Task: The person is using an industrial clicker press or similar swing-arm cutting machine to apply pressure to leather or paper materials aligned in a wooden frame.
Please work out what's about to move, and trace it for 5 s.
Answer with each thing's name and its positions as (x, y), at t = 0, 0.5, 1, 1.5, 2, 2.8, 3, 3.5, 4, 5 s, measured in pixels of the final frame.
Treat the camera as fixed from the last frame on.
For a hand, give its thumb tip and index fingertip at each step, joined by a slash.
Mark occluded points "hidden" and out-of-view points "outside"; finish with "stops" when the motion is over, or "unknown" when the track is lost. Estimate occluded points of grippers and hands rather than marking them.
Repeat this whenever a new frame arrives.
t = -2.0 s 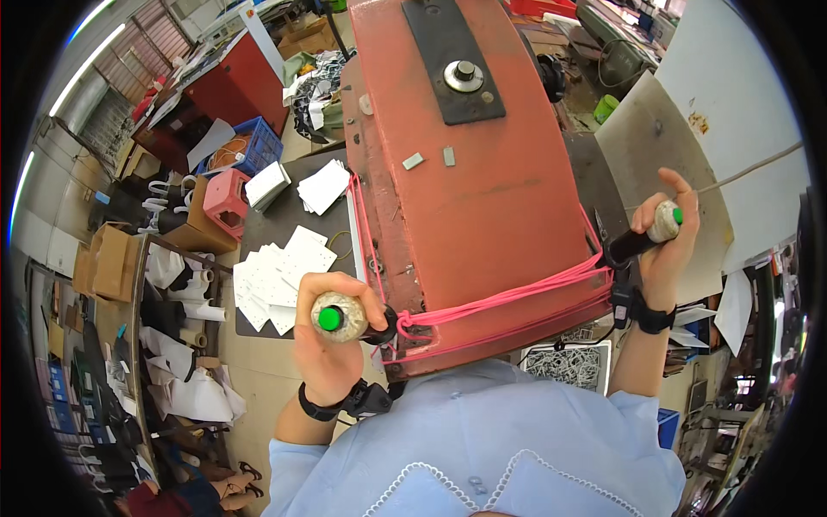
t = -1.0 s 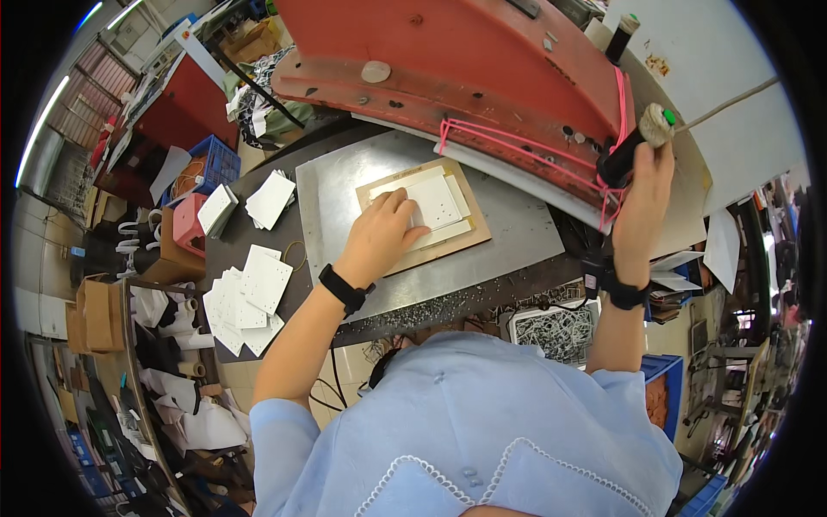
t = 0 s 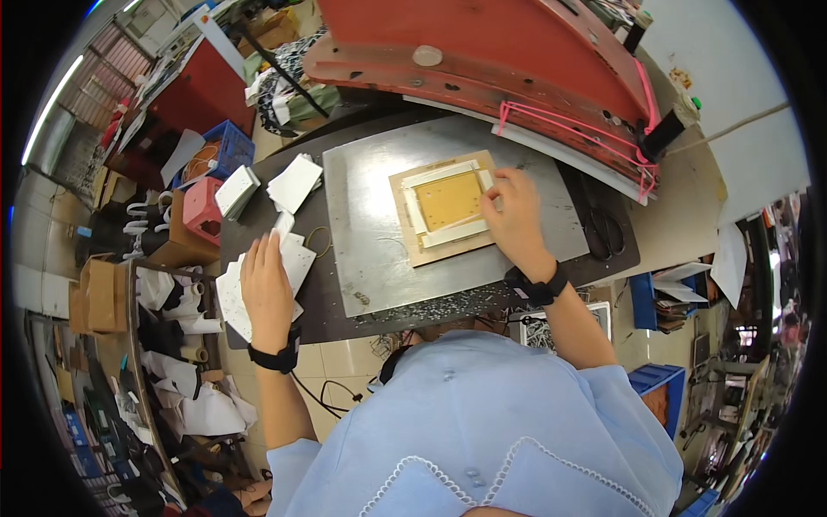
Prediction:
red press swing arm: (498, 65) (498, 65) (498, 65) (498, 65) (498, 65) (498, 65) (498, 65) (497, 58) (507, 76) (436, 151)
white card: (279, 238) (284, 270) stops
white card: hidden (298, 179) (350, 181) (464, 204) (452, 197) stops
thin white card offcut: (463, 217) (589, 290) hidden hidden hidden hidden hidden hidden hidden hidden
left hand: (278, 258)/(273, 234) (305, 204)/(292, 191) (331, 216)/(338, 198) (428, 244)/(426, 221) (427, 229)/(423, 208) (429, 229)/(424, 198) (427, 225)/(424, 196) (367, 230)/(361, 205) (467, 289)/(476, 273) (266, 323)/(312, 263)
right hand: (485, 198)/(493, 196) (614, 293)/(617, 288) (518, 258)/(508, 251) (494, 196)/(494, 197) (477, 189)/(478, 191) (483, 202)/(479, 193) (482, 207)/(480, 196) (657, 110)/(667, 104) (634, 171)/(665, 141) (678, 156)/(644, 150)

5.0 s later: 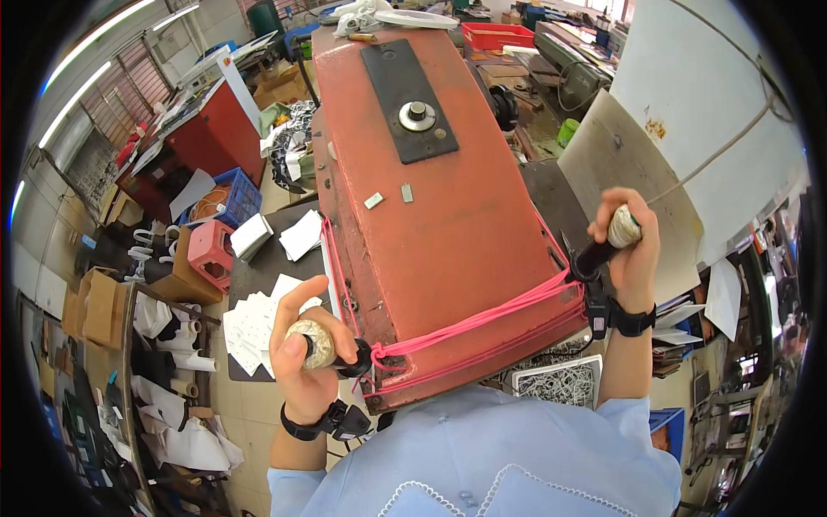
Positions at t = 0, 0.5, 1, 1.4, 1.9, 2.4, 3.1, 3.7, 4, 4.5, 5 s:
red press swing arm: (433, 213) (433, 221) (472, 202) (495, 173) (488, 128) stops
white card: (442, 255) (442, 255) (442, 255) (442, 255) (442, 255) (413, 252) (293, 310) stops
white card: hidden hidden hidden hidden hidden hidden (304, 232) (351, 231) (443, 287) (445, 255) (443, 254)
left hand: (290, 331)/(329, 293) (291, 339)/(332, 330) (461, 394)/(448, 280) (447, 304)/(445, 278) (442, 277)/(446, 252) (415, 256)/(419, 231) (311, 262)/(300, 248) (332, 262)/(338, 243) (422, 320)/(428, 299) (419, 282)/(416, 266) (426, 282)/(419, 257)
right hand: (636, 201)/(606, 200) (629, 216)/(598, 210) (662, 164)/(637, 155) (630, 252)/(592, 224) (560, 237)/(570, 212) (475, 254)/(473, 256) (618, 325)/(619, 318) (474, 312)/(466, 308) (470, 287)/(467, 290) (469, 253)/(471, 254) (476, 258)/(474, 247)

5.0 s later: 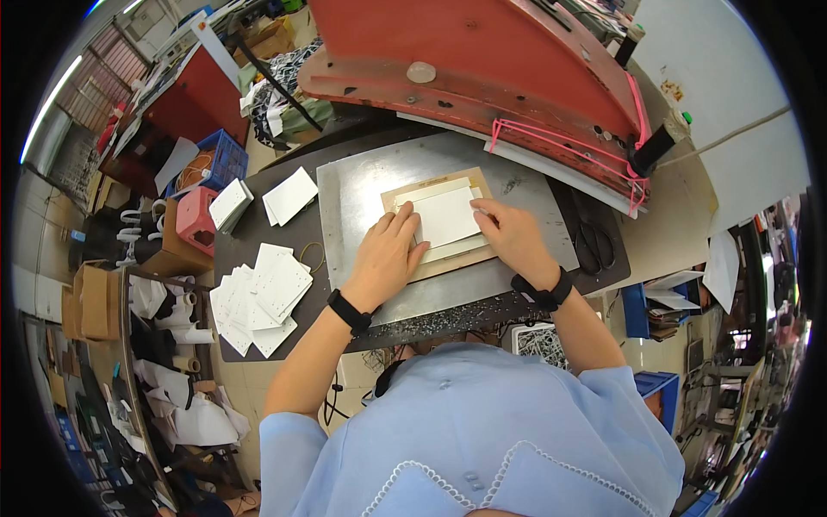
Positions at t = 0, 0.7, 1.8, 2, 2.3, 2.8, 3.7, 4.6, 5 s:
red press swing arm: (491, 71) (491, 71) (503, 71) (502, 81) (499, 115) (448, 154) (422, 170) (505, 122) (493, 83)
left hand: (423, 246)/(416, 217) (422, 247)/(414, 217) (412, 330)/(417, 316) (433, 329)/(438, 314) (463, 336)/(477, 303) (295, 346)/(364, 303) (258, 342)/(313, 332) (494, 326)/(507, 281) (444, 240)/(438, 217)
right hand: (479, 218)/(476, 205) (475, 222)/(470, 212) (647, 133)/(659, 126) (630, 174)/(656, 147) (656, 237)/(662, 197) (685, 164)/(672, 131) (661, 179)/(625, 171) (672, 222)/(621, 192) (650, 167)/(660, 144)

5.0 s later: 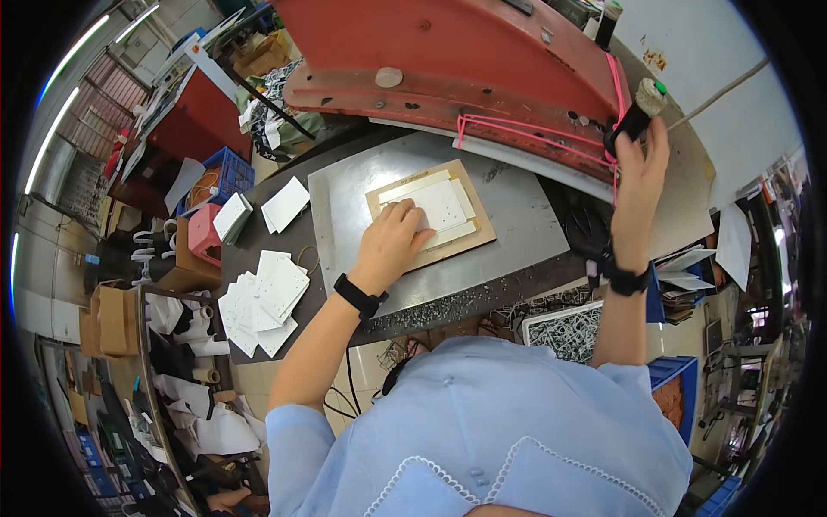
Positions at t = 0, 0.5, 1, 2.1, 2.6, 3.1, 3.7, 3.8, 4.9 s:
white card: (432, 207) (396, 208) (279, 284) (272, 280) stops
white card: hidden hidden (282, 206) (343, 196) (425, 210) (423, 208) (424, 210) (424, 210) (401, 219)
left hand: (429, 234)/(421, 212) (395, 223)/(401, 194) (281, 264)/(271, 248) (323, 228)/(330, 211) (394, 249)/(390, 228) (400, 241)/(397, 223) (408, 241)/(398, 209) (408, 242)/(399, 210) (460, 310)/(467, 278)
right hand: (624, 134)/(635, 110) (460, 219)/(468, 208) (468, 203)/(477, 199) (516, 262)/(505, 261) (456, 203)/(460, 208) (454, 202)/(458, 207) (459, 208)/(455, 197) (459, 209)/(454, 198) (607, 178)/(621, 153)

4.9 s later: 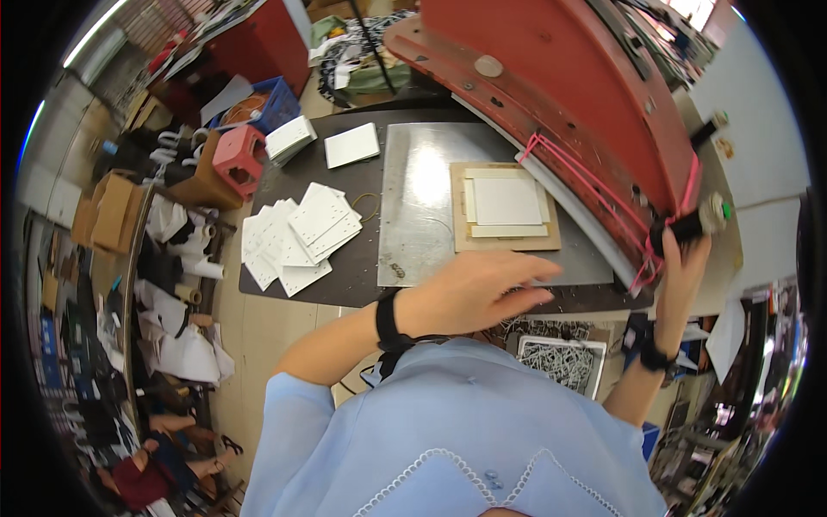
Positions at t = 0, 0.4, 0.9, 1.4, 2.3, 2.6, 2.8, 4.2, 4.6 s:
red press swing arm: (575, 103) (554, 127) (507, 123) (507, 132) (567, 135) (584, 113) (568, 86) stops
white card: (507, 202) (507, 202) (507, 202) (507, 202) (507, 202) (507, 202) (531, 196) (327, 227) (327, 246)
left hand: (537, 301)/(552, 274) (626, 337)/(635, 215) (408, 242)/(451, 225) (419, 259)/(449, 250) (494, 248)/(495, 222) (495, 222)/(494, 202) (487, 221)/(499, 197) (345, 205)/(338, 180) (352, 164)/(345, 134)
right hand: (671, 232)/(685, 216) (743, 200)/(740, 182) (719, 204)/(704, 180) (709, 210)/(693, 203) (726, 253)/(687, 208) (713, 225)/(711, 202) (659, 221)/(681, 203) (501, 223)/(504, 220) (528, 227)/(531, 224)

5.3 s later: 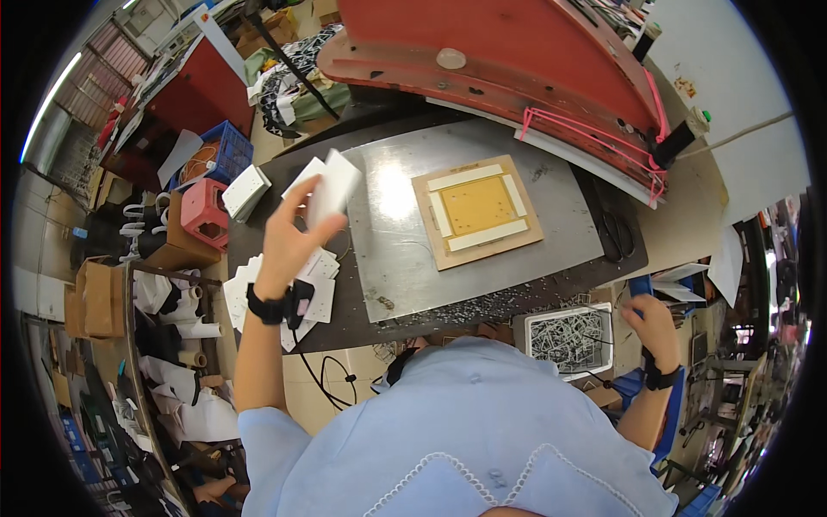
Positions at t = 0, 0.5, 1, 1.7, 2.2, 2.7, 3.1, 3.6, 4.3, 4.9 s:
red press swing arm: (510, 67) (510, 67) (510, 67) (510, 67) (510, 67) (512, 59) (525, 84) (513, 123) (469, 152) (487, 147)
white card: (332, 189) (498, 240) (477, 203) (476, 203) (479, 206) (479, 206) (479, 206) hidden hidden hidden
left hand: (338, 221)/(317, 180) (474, 284)/(466, 229) (450, 236)/(445, 211) (449, 231)/(445, 198) (400, 224)/(393, 195) (411, 272)/(417, 259) (489, 318)/(502, 299) (601, 358)/(577, 222) (357, 336)/(395, 295) (409, 379)/(430, 282)
right hand: (625, 311)/(625, 304) (524, 236)/(522, 240) (500, 196)/(501, 198) (506, 201)/(498, 196) (581, 159)/(589, 140) (662, 121)/(674, 116) (649, 190)/(673, 160) (711, 131)/(701, 112) (691, 176)/(665, 170) (703, 153)/(672, 130)

